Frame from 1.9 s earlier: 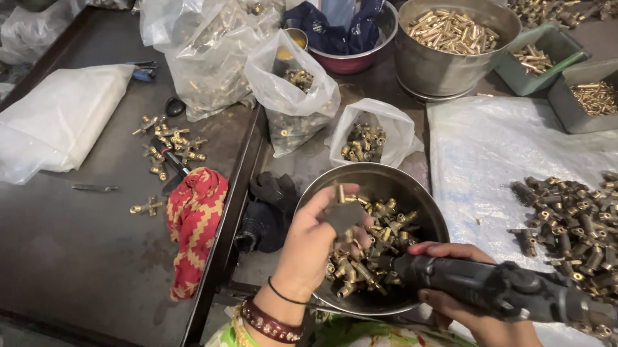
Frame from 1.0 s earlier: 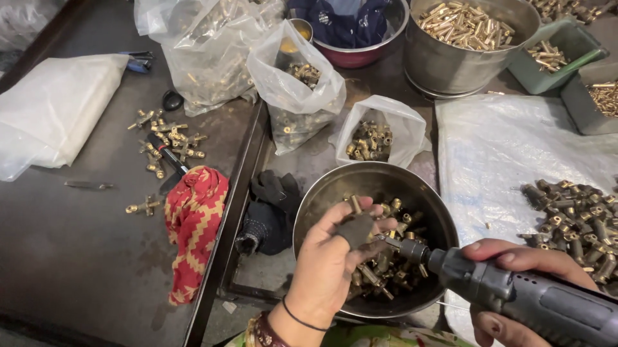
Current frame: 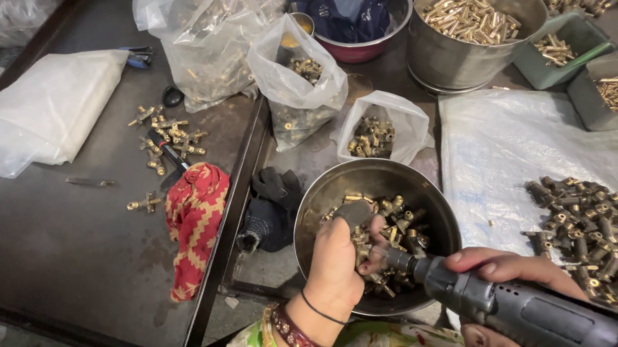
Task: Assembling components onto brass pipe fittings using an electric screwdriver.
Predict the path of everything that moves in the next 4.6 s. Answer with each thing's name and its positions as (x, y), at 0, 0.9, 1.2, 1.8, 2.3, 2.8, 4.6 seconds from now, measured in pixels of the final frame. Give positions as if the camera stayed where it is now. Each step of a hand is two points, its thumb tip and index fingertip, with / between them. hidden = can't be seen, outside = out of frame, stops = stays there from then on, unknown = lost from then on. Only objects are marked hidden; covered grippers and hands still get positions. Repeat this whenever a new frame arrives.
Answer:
black electric screwdriver: (512, 308) (465, 327) (461, 330) (414, 303) (450, 335) (486, 323) hidden
brass pipe fitting: (361, 243) (365, 246) (366, 248) (370, 255) (368, 248) hidden hidden
left hand: (357, 208)/(368, 215) (361, 216)/(370, 208) (362, 219)/(371, 209) (376, 230)/(388, 224) (362, 225)/(377, 216) (364, 239)/(349, 232) (341, 218)/(345, 191)
right hand: (567, 321)/(592, 274) (483, 334)/(449, 304) (479, 337)/(445, 307) outside/(414, 335) outside/(423, 318) (450, 321)/(431, 289) unknown

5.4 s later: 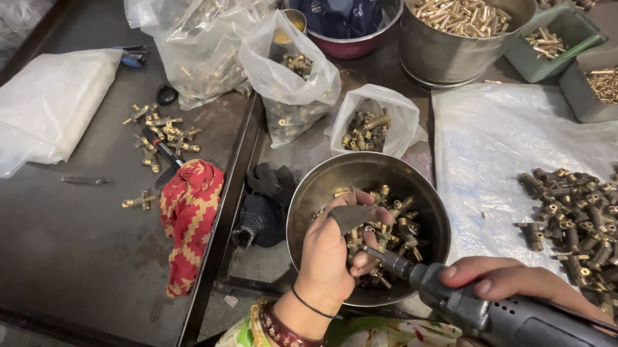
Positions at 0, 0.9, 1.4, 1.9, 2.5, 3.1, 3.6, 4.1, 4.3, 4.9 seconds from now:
black electric screwdriver: (502, 318) (510, 305) (490, 317) (493, 311) (493, 302) (496, 301) (494, 298) stops
left hand: (348, 204)/(366, 201) (352, 207)/(373, 205) (353, 229)/(348, 224) (368, 147)/(376, 134) (343, 208)/(355, 201) (351, 211)/(377, 203) (354, 215)/(379, 202) (349, 216)/(363, 202) (342, 221)/(340, 217) (340, 248)/(348, 238)
right hand: (523, 315)/(479, 289) (474, 317)/(470, 277) (438, 313)/(431, 275) (438, 318)/(433, 276) (435, 310)/(431, 273) (433, 319)/(429, 272) stops

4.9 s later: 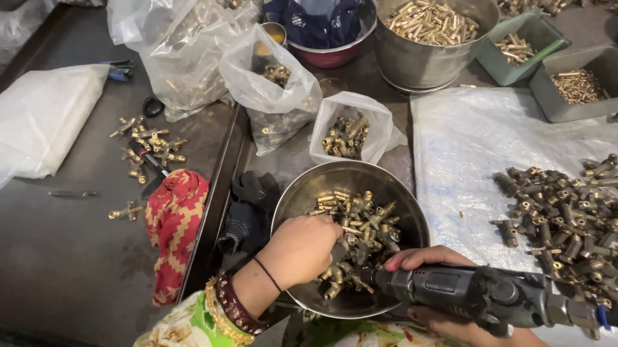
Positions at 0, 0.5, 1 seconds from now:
black electric screwdriver: (465, 289) (463, 289) (484, 294)
brass pipe fitting: hidden (303, 209) (326, 247)
left hand: (322, 252)/(330, 242) (280, 186)/(303, 188) (320, 207)/(338, 214)
right hand: (414, 316)/(406, 271) (411, 315)/(404, 269) (443, 308)/(461, 265)

